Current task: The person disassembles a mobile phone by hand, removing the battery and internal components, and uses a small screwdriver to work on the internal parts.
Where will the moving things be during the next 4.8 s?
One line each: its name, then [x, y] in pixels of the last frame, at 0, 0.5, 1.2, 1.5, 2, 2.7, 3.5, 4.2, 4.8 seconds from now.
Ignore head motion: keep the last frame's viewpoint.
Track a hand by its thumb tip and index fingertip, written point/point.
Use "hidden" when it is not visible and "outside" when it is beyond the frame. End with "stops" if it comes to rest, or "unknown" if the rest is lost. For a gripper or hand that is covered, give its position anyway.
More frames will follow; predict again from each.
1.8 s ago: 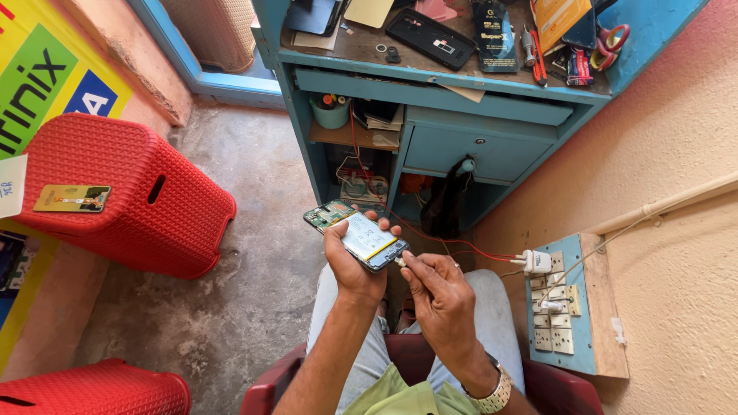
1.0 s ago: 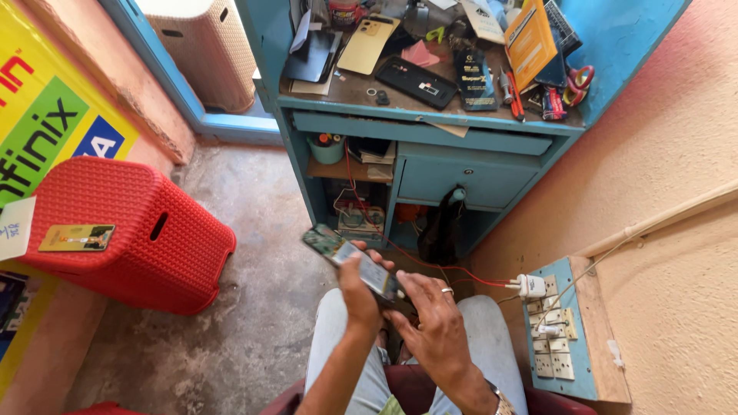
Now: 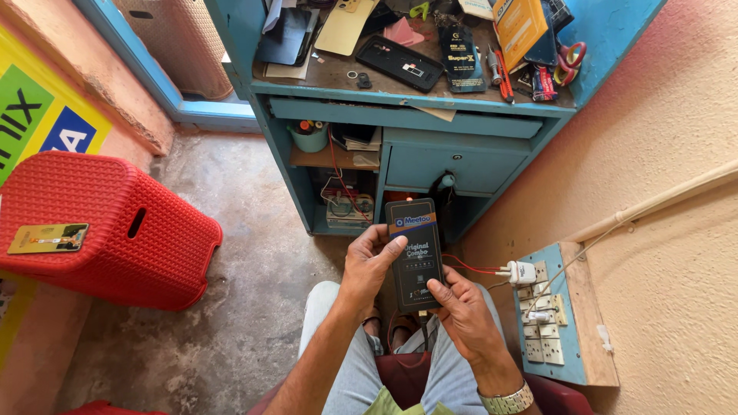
opened smartphone with labelled screen film: [415, 255] [418, 254] [420, 254] [418, 254] [419, 254] [456, 220] [490, 135] [494, 119] [497, 118]
red charging cable: [464, 263] [464, 263] [464, 263] [464, 263] [464, 263] [441, 326] [437, 247] [415, 228] [411, 227]
left hand: [402, 239]/[405, 230] [404, 239]/[408, 229] [407, 238]/[410, 229] [407, 240]/[408, 230] [407, 240]/[410, 229] [368, 262]/[371, 255] [310, 336]/[305, 321] [315, 340]/[309, 325] [314, 341]/[308, 327]
right hand: [434, 280]/[420, 268] [435, 281]/[422, 266] [435, 281]/[423, 267] [435, 281]/[423, 268] [436, 282]/[423, 269] [467, 249]/[456, 237] [500, 144]/[497, 141] [504, 115]/[507, 113] [513, 119]/[512, 119]

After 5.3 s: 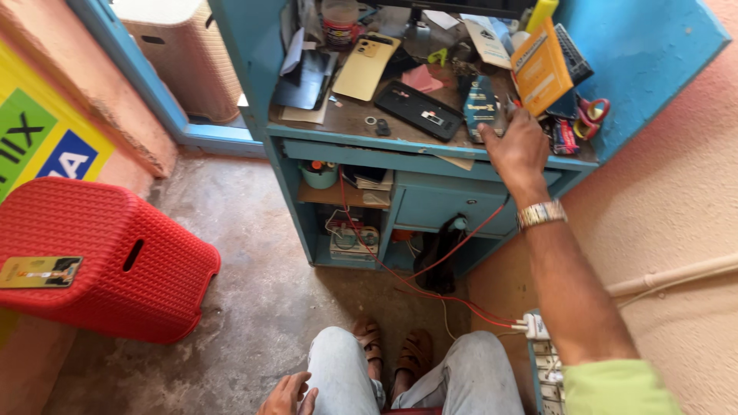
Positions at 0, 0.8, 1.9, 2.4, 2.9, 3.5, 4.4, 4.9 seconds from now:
black SuperX packet: [481, 107] [334, 51] hidden hidden hidden hidden hidden hidden
left hand: [313, 391]/[307, 373] [325, 397]/[320, 375] [325, 390]/[323, 377] [342, 214]/[336, 211] [380, 134]/[366, 122] [386, 129]/[371, 121] [368, 114]/[365, 119] [376, 127]/[371, 120]
right hand: [481, 128]/[513, 116] [346, 65]/[355, 47] [430, 362]/[429, 352] [445, 365]/[446, 356] stops

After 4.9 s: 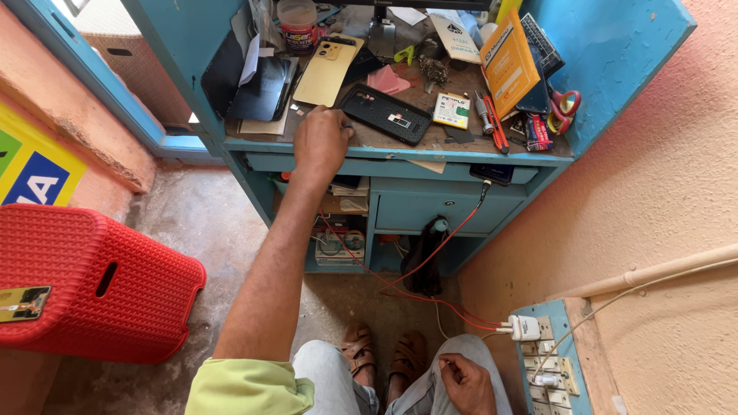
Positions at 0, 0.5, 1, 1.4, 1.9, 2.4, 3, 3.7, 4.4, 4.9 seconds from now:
gold phone back panel: [327, 70] [326, 66] [330, 66] [318, 42] [243, 21] [231, 51] [253, 71] [250, 84] stops
clear phone case: hidden hidden hidden [326, 65] [326, 65] [326, 65] [326, 65] [330, 63] [330, 51] [321, 36]
left hand: [350, 133]/[345, 125] [336, 112]/[310, 103] [333, 107]/[302, 94] [296, 65]/[291, 68] [227, 34]/[223, 52] [219, 81]/[214, 82] [275, 108]/[243, 104] [326, 100]/[305, 78] [315, 81]/[316, 83] [301, 64]/[300, 62]

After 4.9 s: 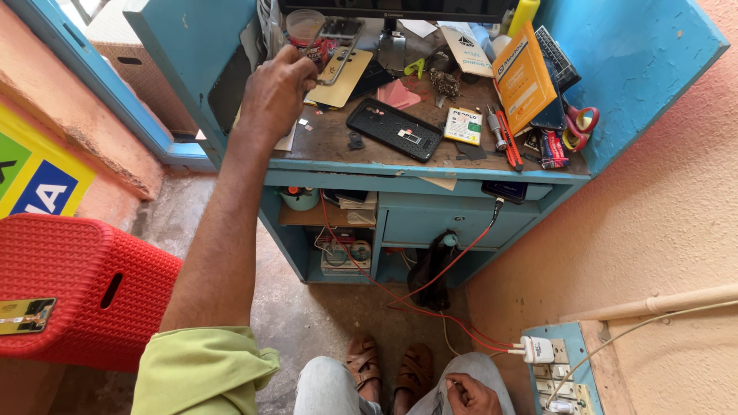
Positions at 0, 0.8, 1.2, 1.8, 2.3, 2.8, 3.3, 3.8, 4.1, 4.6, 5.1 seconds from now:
clear phone case: [336, 52] [338, 77] stops
small black camera cover piece: [355, 141] [355, 141] [355, 141] [355, 141] [355, 141] [355, 141] [355, 141] [355, 141] [351, 134] [344, 125] [338, 117]
left hand: [314, 79]/[313, 77] [317, 105]/[325, 98] [313, 177]/[320, 165] [363, 249]/[363, 239] [405, 148]/[408, 148] [410, 199]/[421, 185] [350, 336]/[342, 338] [360, 197]/[347, 193] [376, 140]/[354, 137] [341, 124]/[345, 120] [333, 122]/[341, 116]

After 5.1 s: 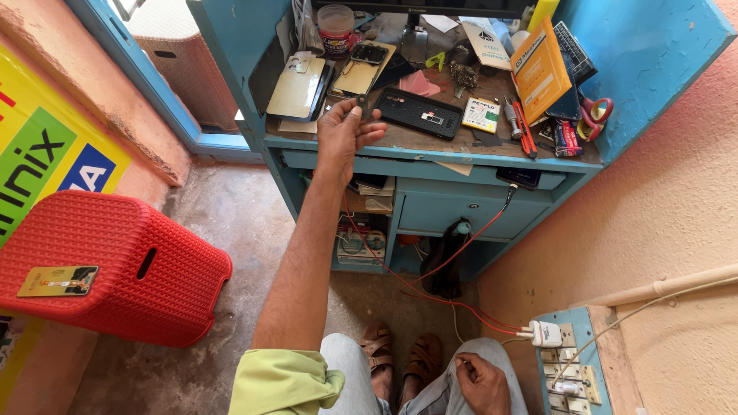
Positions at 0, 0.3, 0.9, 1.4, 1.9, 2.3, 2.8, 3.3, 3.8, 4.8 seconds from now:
small black camera cover piece: [361, 104] [363, 108] hidden hidden [373, 126] stops
dark blue phone back cover: [565, 103] [565, 103] [565, 103] [565, 103] [565, 103] [565, 103] [583, 67] [572, 79] [463, 345] [388, 332]
flat orange box: [540, 71] [540, 71] [540, 71] [540, 71] [540, 71] [543, 58] [545, 53] [557, 76] stops
left hand: [356, 108]/[364, 103] [353, 110]/[363, 105] [367, 106]/[363, 106] [370, 132]/[377, 108] [484, 129]/[472, 132] [547, 116]/[551, 109] [586, 95]/[571, 94] [525, 125]/[532, 110] [428, 394]/[434, 379] [346, 348]/[352, 330]
right hand: [459, 362]/[460, 357] [459, 362]/[460, 358] [458, 363]/[459, 357] [458, 364]/[459, 359] [454, 361]/[455, 357] [453, 364]/[452, 360] [453, 365]/[452, 361] [457, 362]/[456, 359] [489, 303]/[470, 302] [542, 132]/[554, 129]

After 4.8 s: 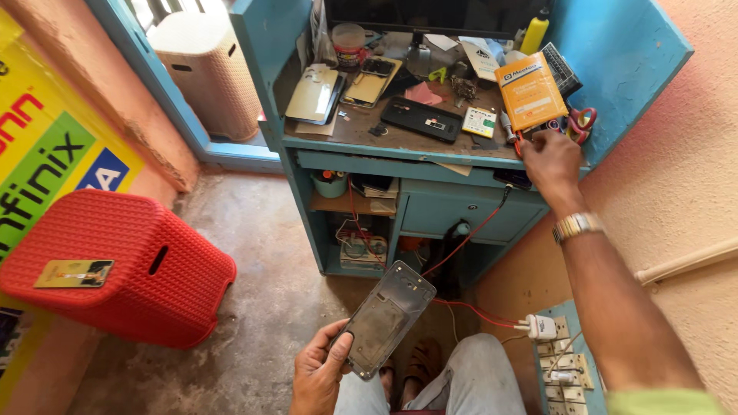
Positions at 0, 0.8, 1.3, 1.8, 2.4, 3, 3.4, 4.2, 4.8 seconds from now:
dark blue phone back cover: [385, 319] [359, 329] [342, 323] [341, 328] [380, 316] [361, 316] [333, 322] [346, 305] [341, 310]
flat orange box: [530, 91] [488, 70] [471, 81] stops
orange utility knife: [519, 146] [539, 88] hidden hidden [430, 271] [415, 289] [522, 172] [492, 132] [492, 132]
red and white toothbrush: hidden [504, 105] [504, 105] [504, 105] [504, 105] [504, 105] [504, 105] [498, 84] [526, 91]
left hand: [345, 336]/[351, 321] [333, 346]/[336, 338] [311, 342]/[319, 334] [308, 340]/[317, 332] [310, 288]/[357, 292] [304, 288]/[347, 265] [274, 285]/[319, 261] [289, 266]/[334, 249] [292, 267]/[335, 249]

